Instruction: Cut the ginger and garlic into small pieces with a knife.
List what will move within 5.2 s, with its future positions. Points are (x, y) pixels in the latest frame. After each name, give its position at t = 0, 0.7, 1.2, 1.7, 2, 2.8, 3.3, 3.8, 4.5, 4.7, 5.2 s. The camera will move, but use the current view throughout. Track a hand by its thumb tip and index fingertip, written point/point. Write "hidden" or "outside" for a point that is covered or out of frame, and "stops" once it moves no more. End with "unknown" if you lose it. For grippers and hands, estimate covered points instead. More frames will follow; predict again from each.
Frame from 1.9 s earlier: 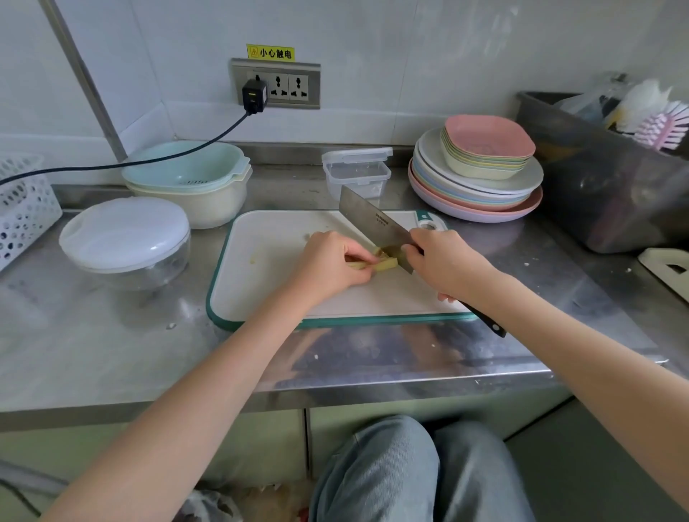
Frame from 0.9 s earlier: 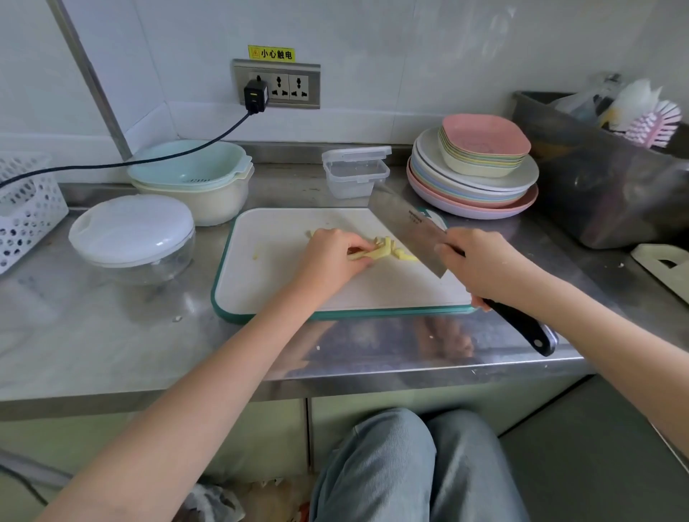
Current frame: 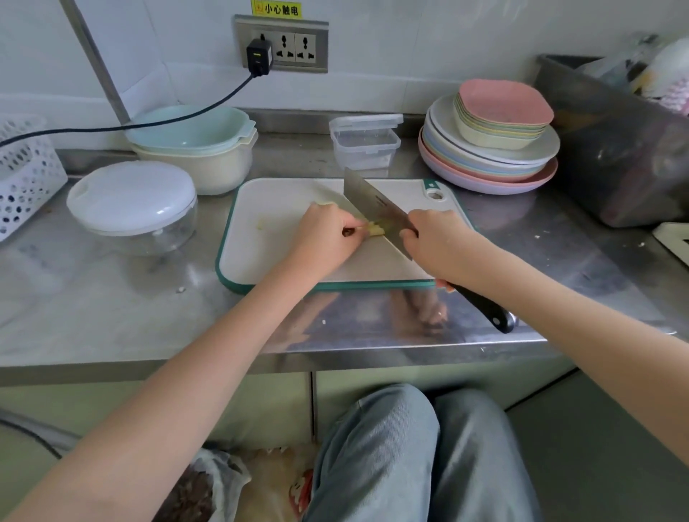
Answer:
cleaver with black handle: (392, 221) (387, 215) (364, 210) (407, 205) (422, 206) (328, 223) (327, 229) (325, 224) (326, 219) (320, 225) (346, 221)
yellow ginger pieces: (374, 229) (363, 230) (359, 232) (364, 221) stops
peeled garlic clove: (324, 203) (324, 203) (326, 206) (328, 207) (329, 208) (298, 235) (299, 234) (300, 236) (298, 235) (298, 235) (314, 224)
left hand: (366, 223)/(367, 226) (355, 233)/(355, 222) (354, 231)/(354, 225) (335, 218)/(334, 202) (327, 214)/(325, 204) (296, 234)/(296, 230) (294, 235)/(298, 229) (293, 235)/(298, 229) (274, 215)/(274, 201) (273, 212)/(271, 199) (296, 228)/(295, 219)
right hand: (407, 224)/(416, 237) (401, 213)/(411, 231) (385, 226)/(384, 231) (426, 209)/(430, 228) (440, 216)/(449, 236) (337, 221)/(344, 236) (335, 228)/(343, 240) (335, 219)/(346, 237) (338, 217)/(348, 235) (329, 224)/(339, 240) (358, 225)/(362, 247)

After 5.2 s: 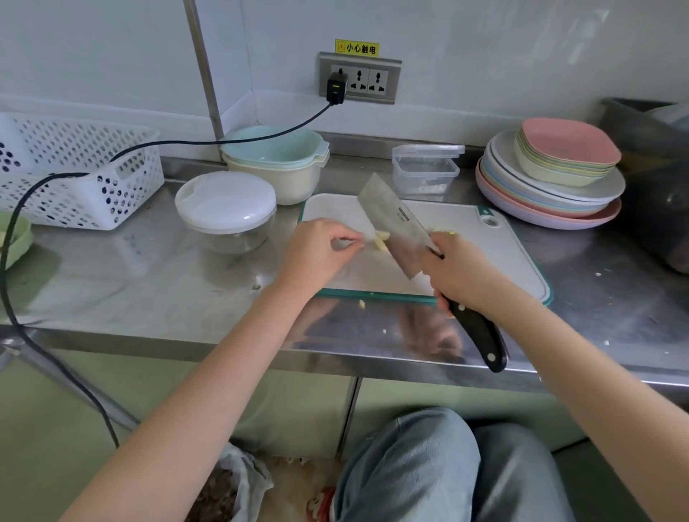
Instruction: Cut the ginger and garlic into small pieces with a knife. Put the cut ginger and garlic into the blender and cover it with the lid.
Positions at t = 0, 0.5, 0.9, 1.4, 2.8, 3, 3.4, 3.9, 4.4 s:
cleaver with black handle: (409, 240) (437, 237) (514, 233) (467, 248) (465, 225) (498, 260) stops
clear chopper bowl with blades: (230, 235) (230, 235) (230, 235) (230, 235) (230, 235) (238, 236) (232, 240) (335, 198) (334, 188)
white chopper lid with pull cord: (225, 200) (225, 200) (225, 200) (225, 200) (225, 200) (225, 200) (224, 202) (327, 154) (429, 115)
yellow ginger pieces: (447, 234) (447, 234) (447, 234) (445, 243) (420, 245) stops
peeled garlic clove: (381, 240) (409, 233) hidden hidden hidden hidden hidden hidden hidden
left hand: (360, 242)/(360, 234) (384, 238)/(410, 208) (390, 252)/(391, 221) (404, 235)/(409, 205) (301, 217)/(280, 181) (277, 232)/(202, 163) (260, 240)/(197, 201) (301, 141)/(348, 155) (293, 152)/(341, 181)
right hand: (423, 245)/(426, 265) (448, 243)/(452, 265) (530, 239)/(528, 259) (490, 246)/(487, 262) (467, 229)/(482, 206) (307, 216)/(320, 182) (182, 202)/(250, 161) (307, 143)/(331, 149) (436, 70)/(409, 103)

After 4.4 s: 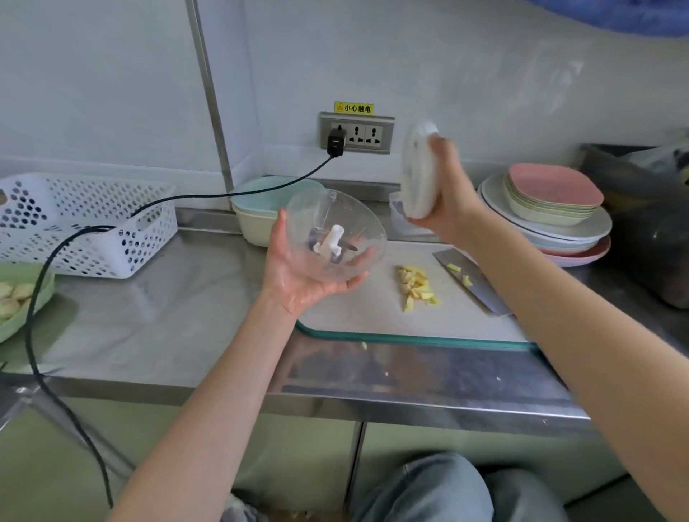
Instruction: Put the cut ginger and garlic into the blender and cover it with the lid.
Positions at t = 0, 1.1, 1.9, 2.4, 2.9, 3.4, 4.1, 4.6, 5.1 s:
cleaver with black handle: (487, 293) (487, 293) (487, 293) (487, 293) (487, 293) (487, 293) (512, 298) (479, 306) (495, 305)
clear chopper bowl with blades: (335, 239) (445, 238) hidden hidden outside (350, 275) (353, 280) stops
white chopper lid with pull cord: (420, 170) hidden hidden hidden (391, 233) stops
yellow ginger pieces: (416, 286) (416, 286) (416, 286) (416, 286) (416, 286) (416, 286) (418, 278) (447, 269) (484, 257)
left hand: (297, 209)/(341, 231) (442, 187)/(438, 207) unknown
right hand: (423, 135)/(402, 159) (443, 222)/(460, 224) unknown

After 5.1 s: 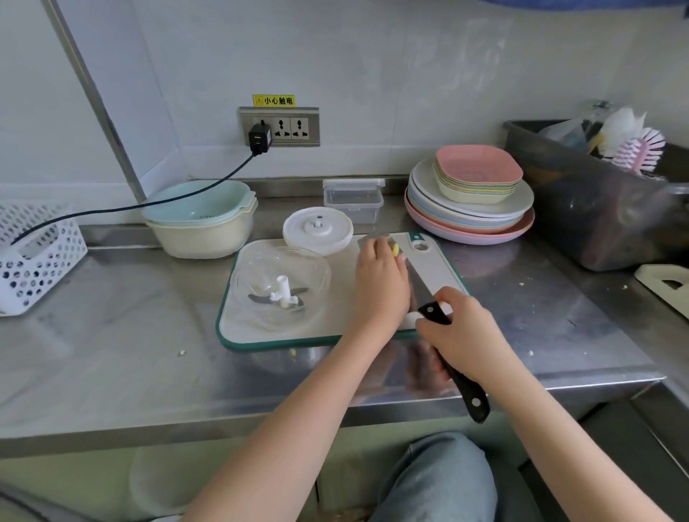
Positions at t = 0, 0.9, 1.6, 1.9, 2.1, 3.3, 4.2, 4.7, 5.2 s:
cleaver with black handle: (421, 293) (323, 261) (338, 239) (363, 237) (427, 248) (420, 281) (417, 291) stops
clear chopper bowl with blades: (280, 287) (280, 287) (280, 287) (280, 287) (280, 287) (284, 291) (306, 288) (303, 289) (297, 283)
yellow ginger pieces: (394, 249) (274, 223) (249, 320) (249, 320) (249, 320) (267, 305) (271, 285) (266, 287) (256, 277)
left hand: (398, 250)/(386, 234) (296, 225)/(292, 224) (267, 255)/(285, 242) (287, 255)/(305, 244) (381, 307)/(393, 305) (248, 248)/(270, 235) (283, 255)/(297, 250) (288, 258)/(298, 249) (270, 262)/(280, 245)
right hand: (427, 320)/(427, 313) (342, 289)/(344, 284) (357, 272)/(361, 261) (382, 269)/(386, 251) (440, 276)/(451, 257) (431, 287)/(439, 279) (362, 303)/(354, 283) (317, 259)/(314, 246) (298, 251)/(311, 208)

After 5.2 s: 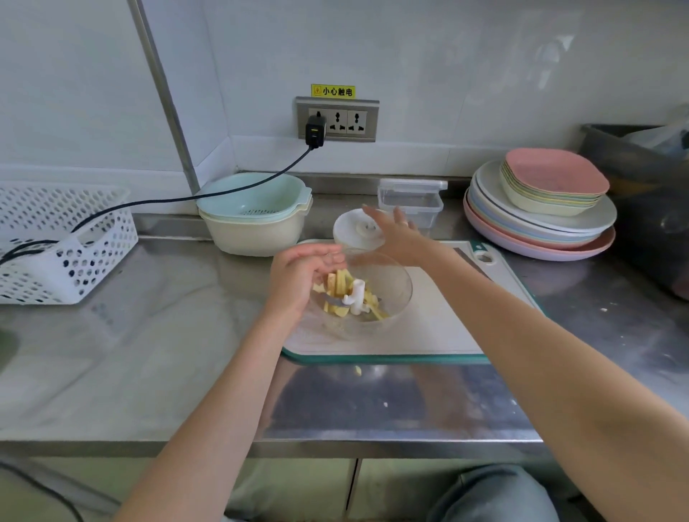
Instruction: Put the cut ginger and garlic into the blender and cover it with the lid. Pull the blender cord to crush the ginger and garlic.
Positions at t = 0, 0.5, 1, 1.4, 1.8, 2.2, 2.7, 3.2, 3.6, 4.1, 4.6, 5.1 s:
clear chopper bowl with blades: (361, 293) (357, 295) (358, 296) (359, 292) (353, 316) (351, 319) (347, 322) (357, 310) (394, 267) (395, 264) (395, 266) (401, 267)
white chopper lid with pull cord: (363, 229) (420, 234) (419, 263) (413, 255) (353, 267) (346, 275) (339, 278) (346, 260) (394, 218) (394, 223) (390, 226) (400, 228)
yellow ginger pieces: (347, 294) (350, 298) (351, 301) (351, 299) (335, 318) (347, 323) (363, 328) (379, 333) (390, 319) (403, 301) (417, 281) (428, 284)
left hand: (330, 266)/(340, 248) (328, 264)/(341, 248) (329, 267)/(342, 250) (326, 264)/(337, 249) (305, 249)/(327, 266) (307, 246)/(320, 264) (315, 240)/(332, 256) (294, 220)/(334, 234) (374, 199)/(427, 221) (360, 205)/(410, 219) (362, 205)/(418, 220) (376, 204)/(427, 227)
right hand: (354, 254)/(367, 209) (450, 199)/(437, 233) (401, 253)/(411, 224) (393, 275)/(399, 224) (335, 307)/(322, 235) (323, 318)/(313, 246) (314, 320)/(320, 249) (321, 293)/(325, 226) (366, 240)/(367, 177) (368, 256)/(357, 191) (364, 255)/(340, 195) (387, 259)/(362, 188)

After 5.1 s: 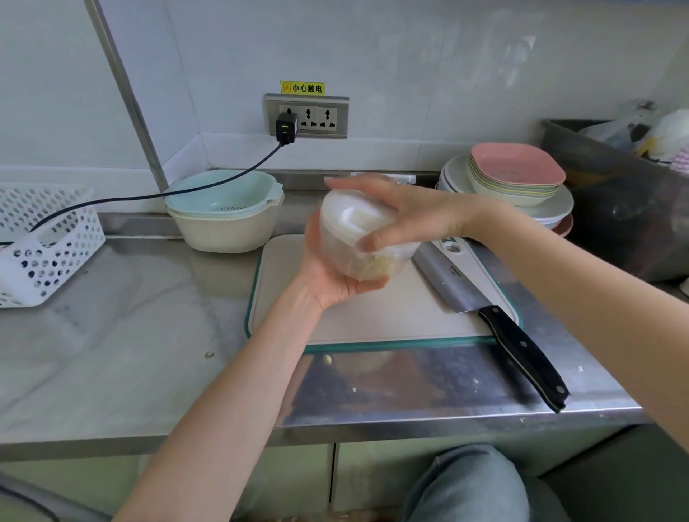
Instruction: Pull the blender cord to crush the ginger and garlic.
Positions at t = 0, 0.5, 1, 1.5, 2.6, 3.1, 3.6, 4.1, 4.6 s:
clear chopper bowl with blades: (366, 256) (349, 240) (355, 247) (355, 247) (363, 299) (365, 299) (364, 297) (368, 295) (365, 291)
white chopper lid with pull cord: (365, 219) (344, 198) (362, 214) (358, 217) (380, 273) (383, 270) stops
yellow ginger pieces: (377, 265) (346, 242) (355, 251) (353, 252) (361, 303) (364, 304) (361, 302) (368, 303) (364, 297)
left hand: (343, 197)/(393, 218) (311, 193)/(364, 206) (318, 196)/(374, 210) (317, 195)/(365, 207) (414, 236)/(407, 239) (422, 244)/(402, 237) (424, 247)/(403, 240) (434, 249)/(410, 241) (435, 247)/(410, 234)
right hand: (352, 248)/(327, 181) (316, 211)/(313, 169) (344, 176)/(344, 179) (316, 192)/(326, 174) (398, 308)/(439, 308) (388, 312)/(427, 331) (380, 322)/(407, 336) (409, 287)/(406, 318) (398, 292)/(398, 309)

